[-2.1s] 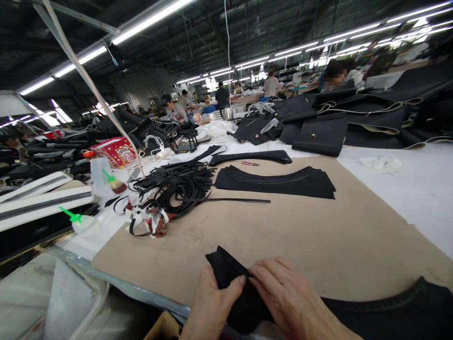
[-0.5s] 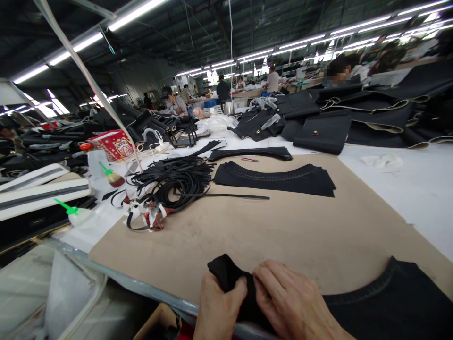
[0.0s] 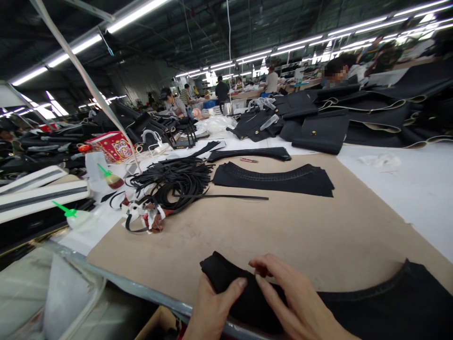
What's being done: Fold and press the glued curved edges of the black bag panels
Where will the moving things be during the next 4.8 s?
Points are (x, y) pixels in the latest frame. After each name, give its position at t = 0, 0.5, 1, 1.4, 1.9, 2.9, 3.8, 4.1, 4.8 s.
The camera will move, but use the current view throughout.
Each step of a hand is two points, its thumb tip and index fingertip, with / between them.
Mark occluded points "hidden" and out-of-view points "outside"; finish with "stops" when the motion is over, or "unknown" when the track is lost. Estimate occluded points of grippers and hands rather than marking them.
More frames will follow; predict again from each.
curved black bag panel: (329, 312) (339, 305) (337, 308) (337, 316) (337, 318) (339, 316) (319, 300) (307, 294) (300, 291)
left hand: (243, 275)/(236, 268) (240, 293)/(247, 300) (241, 276)/(233, 270) (239, 281)/(230, 283) (244, 286)/(236, 289) (253, 280)/(254, 290) (223, 264)/(213, 246) (231, 267)/(243, 260) (230, 274)/(242, 263)
right hand: (263, 279)/(252, 274) (271, 289)/(260, 301) (269, 283)/(260, 277) (267, 288)/(253, 284) (274, 291)/(256, 284) (273, 284)/(266, 292) (264, 280)/(251, 269) (258, 272)/(245, 263) (251, 264)/(247, 270)

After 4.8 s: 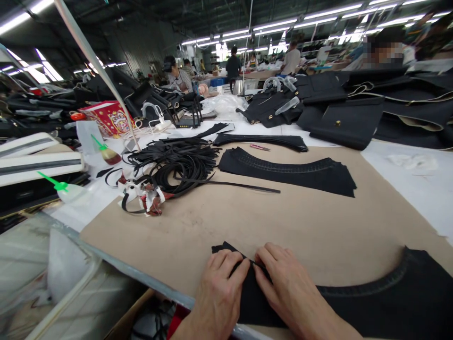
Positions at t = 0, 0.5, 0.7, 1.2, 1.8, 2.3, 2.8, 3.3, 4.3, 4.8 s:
curved black bag panel: (324, 306) (328, 305) (329, 305) (331, 305) (335, 306) (331, 304) (328, 304) (299, 304) outside (339, 335)
left hand: (238, 274)/(251, 262) (238, 276)/(251, 265) (238, 275)/(251, 265) (235, 273)/(248, 262) (234, 272)/(247, 262) (234, 273)/(247, 264) (232, 272)/(246, 269) (230, 256)/(229, 235) (225, 323)/(237, 324) (216, 286)/(231, 295)
right hand: (261, 264)/(257, 270) (263, 266)/(257, 274) (266, 271)/(257, 278) (274, 272)/(248, 259) (273, 284)/(249, 264) (270, 280)/(243, 261) (269, 277)/(242, 259) (282, 289)/(273, 260) outside unknown

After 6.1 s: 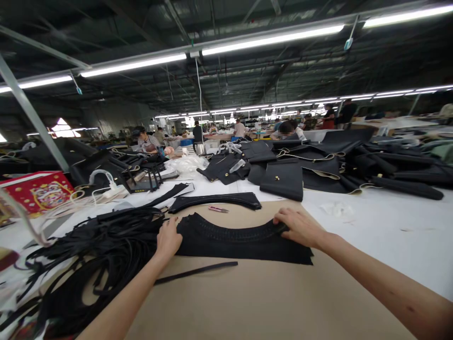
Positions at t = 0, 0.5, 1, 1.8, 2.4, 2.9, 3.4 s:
curved black bag panel: (234, 242) (286, 245) (286, 245) (286, 245) hidden hidden hidden
right hand: (286, 233)/(276, 225) outside unknown

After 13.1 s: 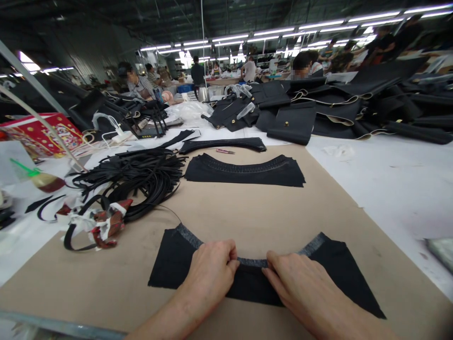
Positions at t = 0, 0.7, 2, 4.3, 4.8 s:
thin black strip: (251, 267) (253, 268) (259, 266) (274, 271) (274, 270)
left hand: (234, 263)/(235, 267) (236, 263)/(237, 267) (240, 265)/(256, 263) unknown
right hand: (271, 266)/(274, 278) (271, 265)/(274, 277) (274, 267)/(281, 270) (334, 250)/(341, 251) (337, 243)/(337, 245)

